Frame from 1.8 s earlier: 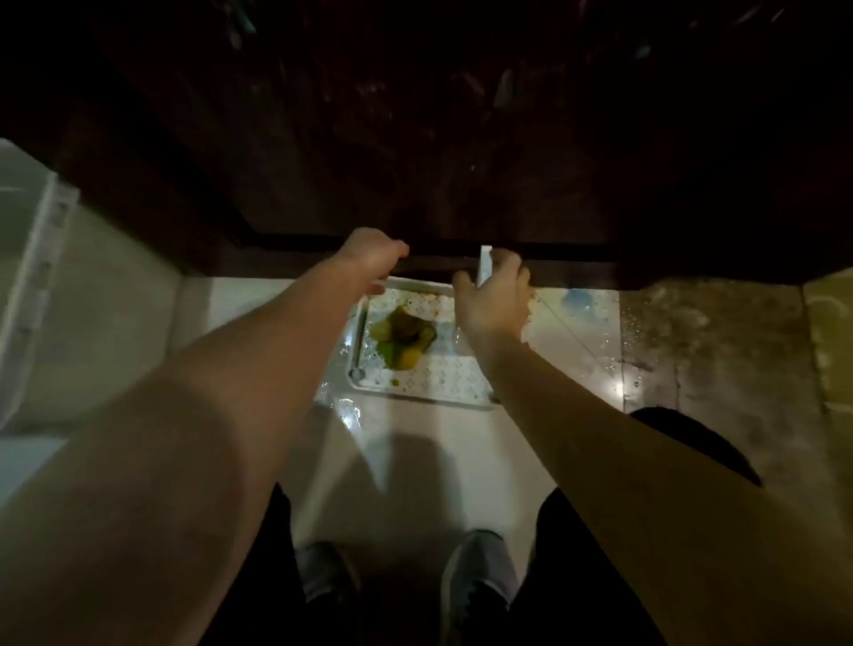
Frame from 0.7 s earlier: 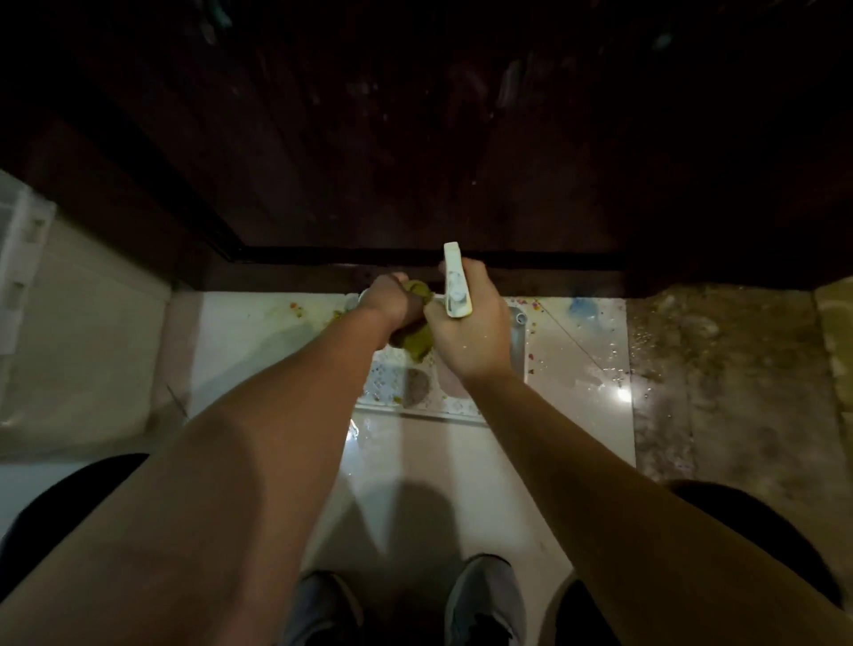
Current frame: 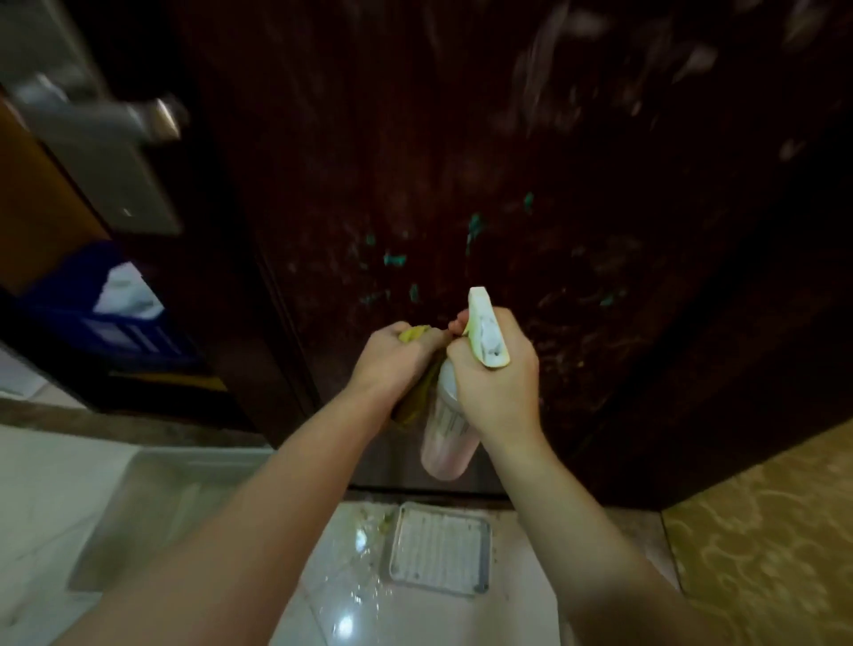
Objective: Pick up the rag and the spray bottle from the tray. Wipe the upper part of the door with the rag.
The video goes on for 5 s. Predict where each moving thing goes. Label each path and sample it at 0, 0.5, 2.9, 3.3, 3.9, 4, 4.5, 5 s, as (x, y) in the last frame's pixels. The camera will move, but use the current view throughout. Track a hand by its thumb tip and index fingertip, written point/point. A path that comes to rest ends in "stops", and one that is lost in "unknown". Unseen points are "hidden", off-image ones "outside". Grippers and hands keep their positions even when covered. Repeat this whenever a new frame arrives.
yellow-green rag: (418, 380) outside hidden hidden hidden hidden hidden hidden
spray bottle with pink liquid: (456, 406) outside hidden hidden hidden hidden hidden hidden
left hand: (444, 333)/(432, 348) outside unknown
right hand: (455, 344)/(453, 320) outside unknown

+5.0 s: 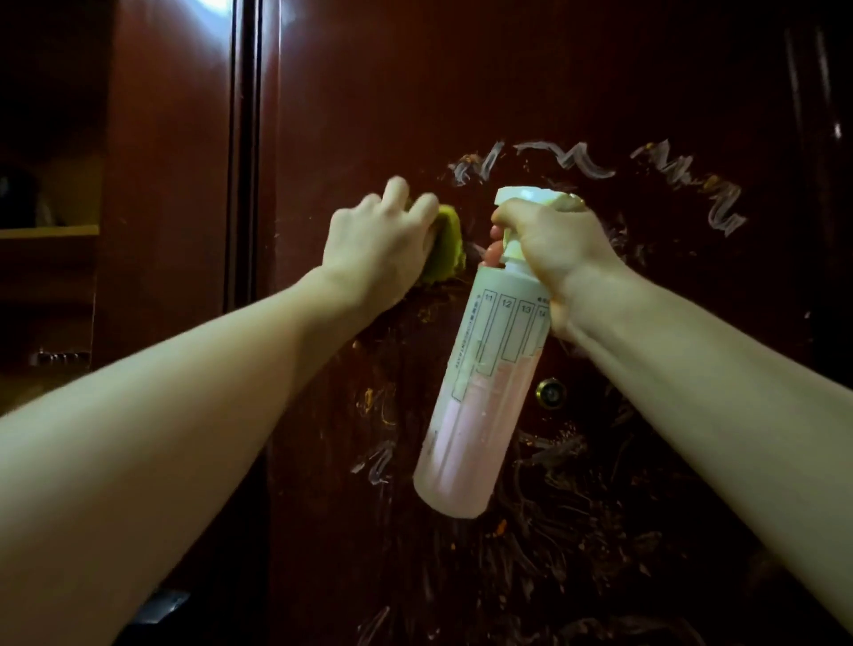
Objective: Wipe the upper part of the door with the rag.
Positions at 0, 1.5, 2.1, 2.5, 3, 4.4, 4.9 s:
yellow-green rag: (443, 245) (432, 203) (437, 200) (510, 226) (501, 174) (526, 189) (593, 183)
spray bottle with pink liquid: (486, 362) (524, 327) (533, 326) (554, 333) (585, 325) (615, 313) (643, 342)
left hand: (434, 216)/(419, 205) (427, 166)/(402, 163) (434, 162)/(404, 161) (512, 189)/(490, 180) (494, 129)/(469, 135) (524, 144)/(498, 150) (593, 144)/(572, 134)
right hand: (487, 219)/(489, 225) (528, 183)/(531, 185) (548, 181)/(553, 182) (568, 181)/(573, 178) (607, 172)/(602, 174) (653, 165)/(651, 167) (666, 183)/(654, 193)

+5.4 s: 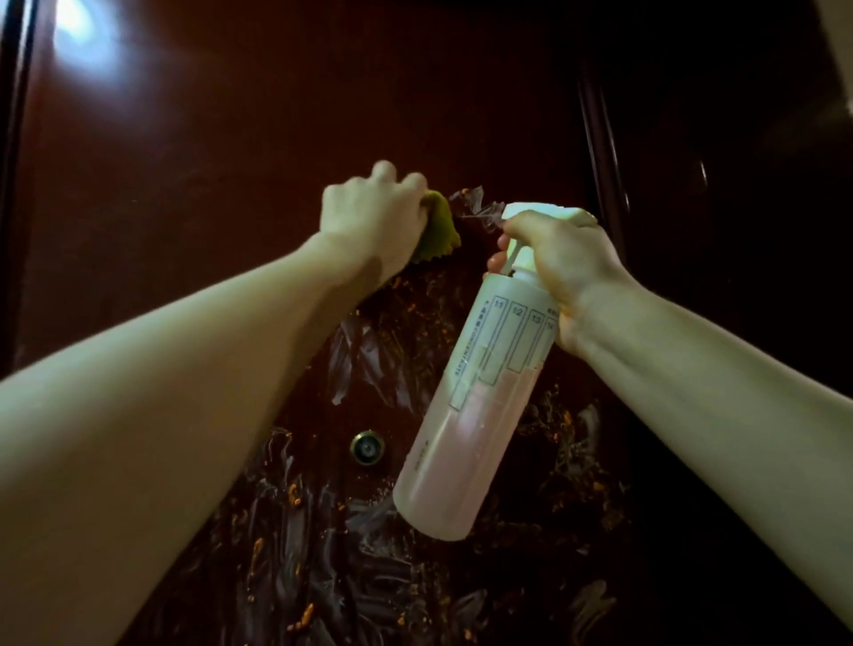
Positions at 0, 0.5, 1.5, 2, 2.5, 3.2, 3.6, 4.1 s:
yellow-green rag: (436, 229) (415, 198) (422, 194) (423, 199) (423, 197) (456, 196) (487, 194) (492, 193)
spray bottle with pink liquid: (482, 380) (494, 366) (533, 376) (556, 384) (576, 393) (575, 397) (582, 404) (591, 400)
left hand: (425, 189)/(411, 183) (397, 157)/(372, 157) (413, 154)/(393, 148) (417, 161)/(397, 151) (418, 160)/(396, 150) (447, 159)/(429, 146) (479, 162)/(461, 149) (485, 154)/(469, 145)
right hand: (497, 229)/(498, 236) (509, 220)/(513, 225) (532, 235)/(532, 232) (552, 237)/(553, 230) (562, 245)/(566, 238) (565, 254)/(564, 251) (569, 260)/(565, 257) (577, 258)/(572, 259)

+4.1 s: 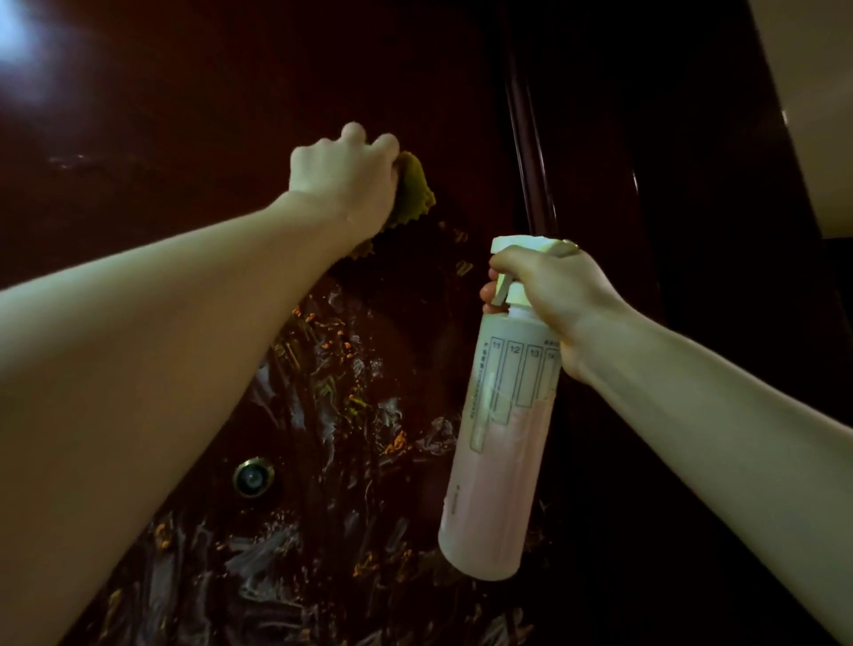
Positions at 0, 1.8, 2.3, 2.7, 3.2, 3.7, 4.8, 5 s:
yellow-green rag: (409, 192) outside outside outside outside outside outside outside
spray bottle with pink liquid: (504, 416) (168, 579) outside outside outside outside (55, 626) (77, 616)
left hand: (395, 149)/(383, 140) outside outside unknown
right hand: (486, 262)/(486, 263) (134, 363)/(138, 364) outside outside outside outside (31, 400)/(46, 406) (68, 403)/(71, 399)

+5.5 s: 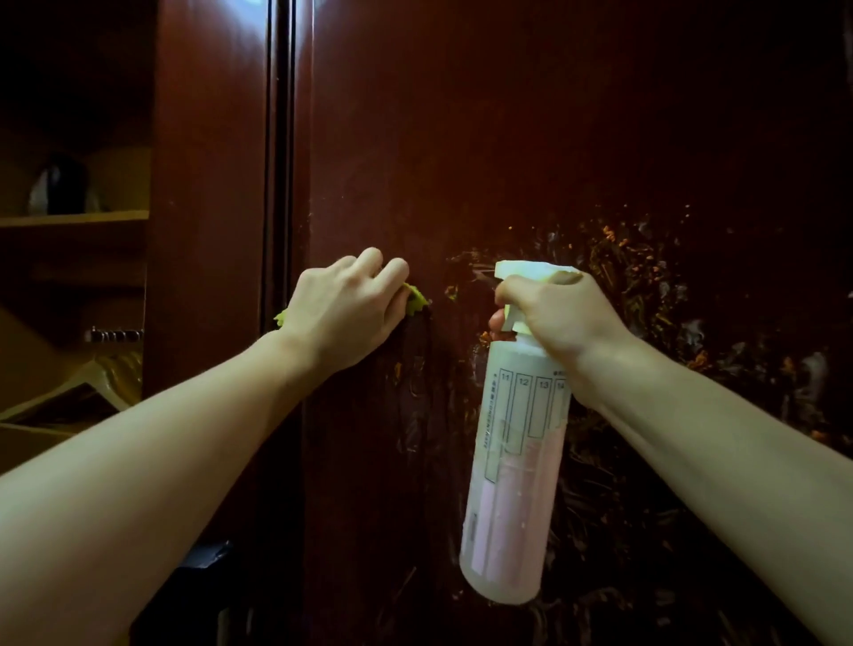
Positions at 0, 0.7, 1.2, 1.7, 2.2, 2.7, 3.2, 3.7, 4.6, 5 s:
yellow-green rag: (411, 301) (452, 265) (447, 309) (441, 278) (461, 246) (478, 237) (466, 239) (461, 282) (473, 275) (473, 275)
spray bottle with pink liquid: (517, 438) (518, 434) (525, 446) (529, 430) (540, 429) (534, 429) (552, 429) (579, 434) (616, 430) (610, 451)
left hand: (402, 282)/(383, 282) (446, 241)/(432, 241) (446, 286)/(428, 288) (435, 261)/(417, 255) (455, 223)/(430, 219) (474, 212)/(451, 206) (458, 219)/(434, 219) (457, 264)/(432, 259) (471, 258)/(446, 251) (472, 259)/(445, 251)
right hand: (494, 289)/(494, 288) (492, 287)/(491, 286) (493, 301)/(496, 303) (509, 286)/(509, 288) (512, 282)/(512, 284) (518, 283)/(514, 282) (532, 283)/(530, 284) (558, 287)/(553, 288) (600, 285)/(601, 289) (578, 305)/(578, 314)

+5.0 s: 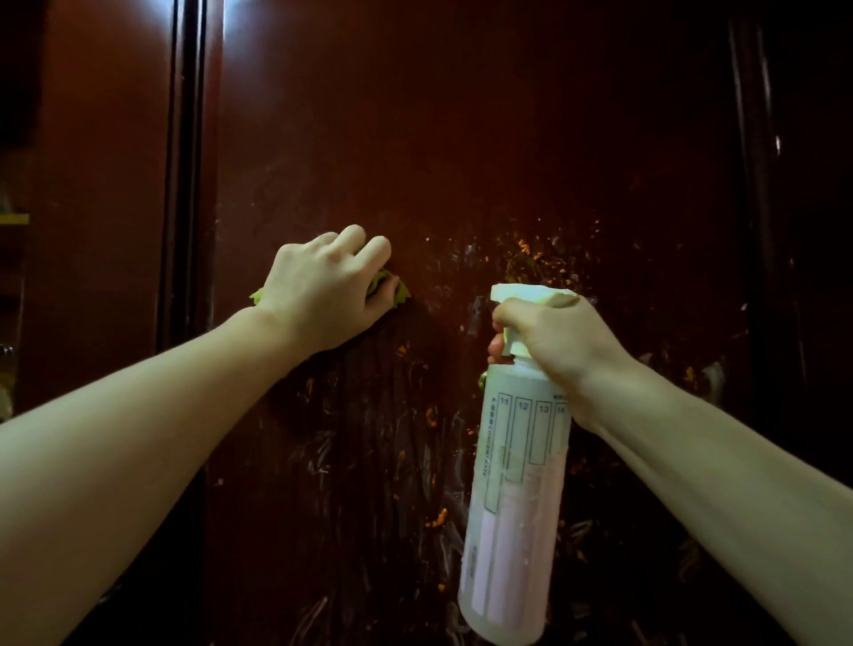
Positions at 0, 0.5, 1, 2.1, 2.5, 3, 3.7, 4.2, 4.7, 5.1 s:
yellow-green rag: (392, 288) (395, 288) (395, 288) (395, 288) (397, 288) (398, 284) (449, 245) (476, 287) (473, 289) (465, 244)
spray bottle with pink liquid: (517, 469) (545, 444) (555, 423) (566, 421) (564, 429) (563, 436) (549, 442) (539, 444) (548, 438) (558, 421)
left hand: (389, 272)/(364, 263) (392, 272)/(366, 264) (392, 272)/(367, 264) (394, 271)/(366, 264) (394, 272)/(366, 265) (392, 264)/(367, 260) (445, 221)/(428, 222) (476, 266)/(458, 266) (476, 265)/(454, 262) (463, 215)/(438, 214)
right hand: (490, 319)/(489, 328) (526, 296)/(522, 297) (544, 280)/(541, 276) (557, 278)/(552, 277) (551, 286)/(548, 284) (539, 290)/(535, 290) (525, 291)/(518, 291) (515, 296)/(512, 299) (529, 293)/(529, 289) (541, 273)/(538, 275)

